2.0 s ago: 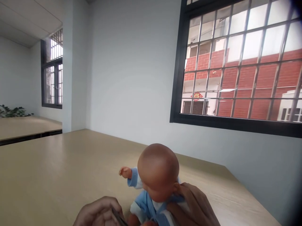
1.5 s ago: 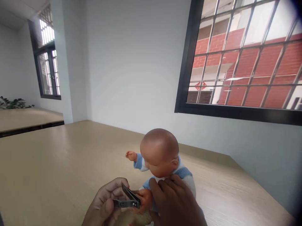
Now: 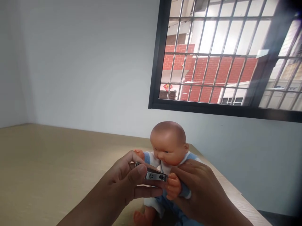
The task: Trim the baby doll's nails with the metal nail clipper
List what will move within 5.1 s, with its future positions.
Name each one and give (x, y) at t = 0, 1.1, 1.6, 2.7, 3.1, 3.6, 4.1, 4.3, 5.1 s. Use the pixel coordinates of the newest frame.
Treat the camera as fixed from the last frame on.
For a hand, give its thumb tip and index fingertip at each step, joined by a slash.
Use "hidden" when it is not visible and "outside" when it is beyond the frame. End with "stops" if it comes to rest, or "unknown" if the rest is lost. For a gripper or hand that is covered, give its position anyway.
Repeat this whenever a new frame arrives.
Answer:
baby doll in blue and white outfit: (168, 173) (171, 178) stops
metal nail clipper: (152, 174) (151, 176) (152, 178) (152, 178) (151, 176) (150, 178) stops
left hand: (145, 159)/(151, 174) (147, 166)/(153, 173) (152, 165)/(155, 172) (151, 165)/(155, 173) (154, 170)/(152, 175) (162, 178)/(155, 182) (156, 172)/(151, 181) (153, 168)/(147, 180) (152, 169)/(147, 184)
right hand: (169, 181)/(175, 188) (168, 184)/(178, 189) (171, 185)/(179, 190) (171, 185)/(180, 190) (172, 187)/(179, 191) (170, 194)/(178, 193) (173, 206)/(171, 190) (172, 203)/(171, 188) (171, 206)/(171, 191)

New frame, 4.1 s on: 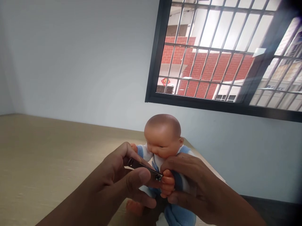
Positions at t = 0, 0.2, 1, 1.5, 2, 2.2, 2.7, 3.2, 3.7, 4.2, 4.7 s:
left hand: (152, 163)/(146, 171) (148, 159)/(142, 170) (147, 159)/(142, 173) (151, 158)/(145, 169) (149, 159)/(144, 172) (149, 160)/(147, 169) (146, 156)/(154, 156) (152, 165)/(155, 171) (154, 170)/(157, 171) (159, 176)/(156, 173) (156, 170)/(151, 177)
right hand: (166, 193)/(165, 179) (165, 191)/(165, 177) (164, 193)/(164, 180) (163, 192)/(167, 183) (164, 190)/(167, 180) (163, 189)/(168, 182) (163, 187)/(171, 181) stops

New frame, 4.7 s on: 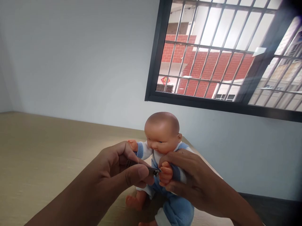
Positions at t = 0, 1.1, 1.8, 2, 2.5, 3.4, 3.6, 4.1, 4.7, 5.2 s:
metal nail clipper: (145, 168) (145, 166) (143, 164) (141, 163) (143, 164) (146, 168) stops
left hand: (155, 165)/(150, 173) (155, 161)/(149, 169) (156, 167)/(154, 166) (153, 163)/(153, 162) (155, 164)/(154, 162) (149, 157)/(148, 169) (150, 156)/(150, 169) (152, 163)/(154, 169) (150, 162)/(151, 171) (152, 161)/(155, 170)
right hand: (162, 182)/(168, 176) (161, 180)/(169, 176) (161, 178)/(168, 174) (160, 172)/(166, 171) (163, 173)/(165, 168) (162, 177)/(170, 173) (163, 177)/(170, 173) (163, 177)/(169, 172) (163, 179)/(170, 174) (164, 177)/(170, 174)

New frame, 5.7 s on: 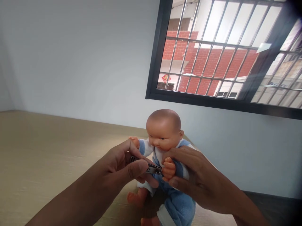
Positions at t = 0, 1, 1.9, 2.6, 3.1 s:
left hand: (152, 159)/(155, 170) (154, 159)/(154, 169) (165, 175)/(147, 171) (162, 172)/(146, 169) (162, 178)/(148, 169)
right hand: (165, 176)/(172, 173) (163, 172)/(172, 170) (163, 169)/(173, 169) (163, 169)/(173, 168) (166, 171)/(173, 169)

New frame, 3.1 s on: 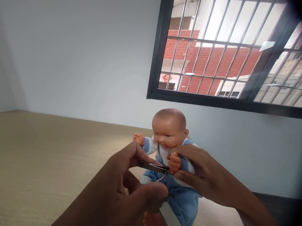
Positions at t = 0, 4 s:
baby doll in blue and white outfit: (170, 163) (172, 180)
metal nail clipper: (153, 168) (161, 199)
left hand: (166, 177)/(152, 168) (161, 171)/(158, 193)
right hand: (170, 170)/(176, 168) outside/(186, 208)

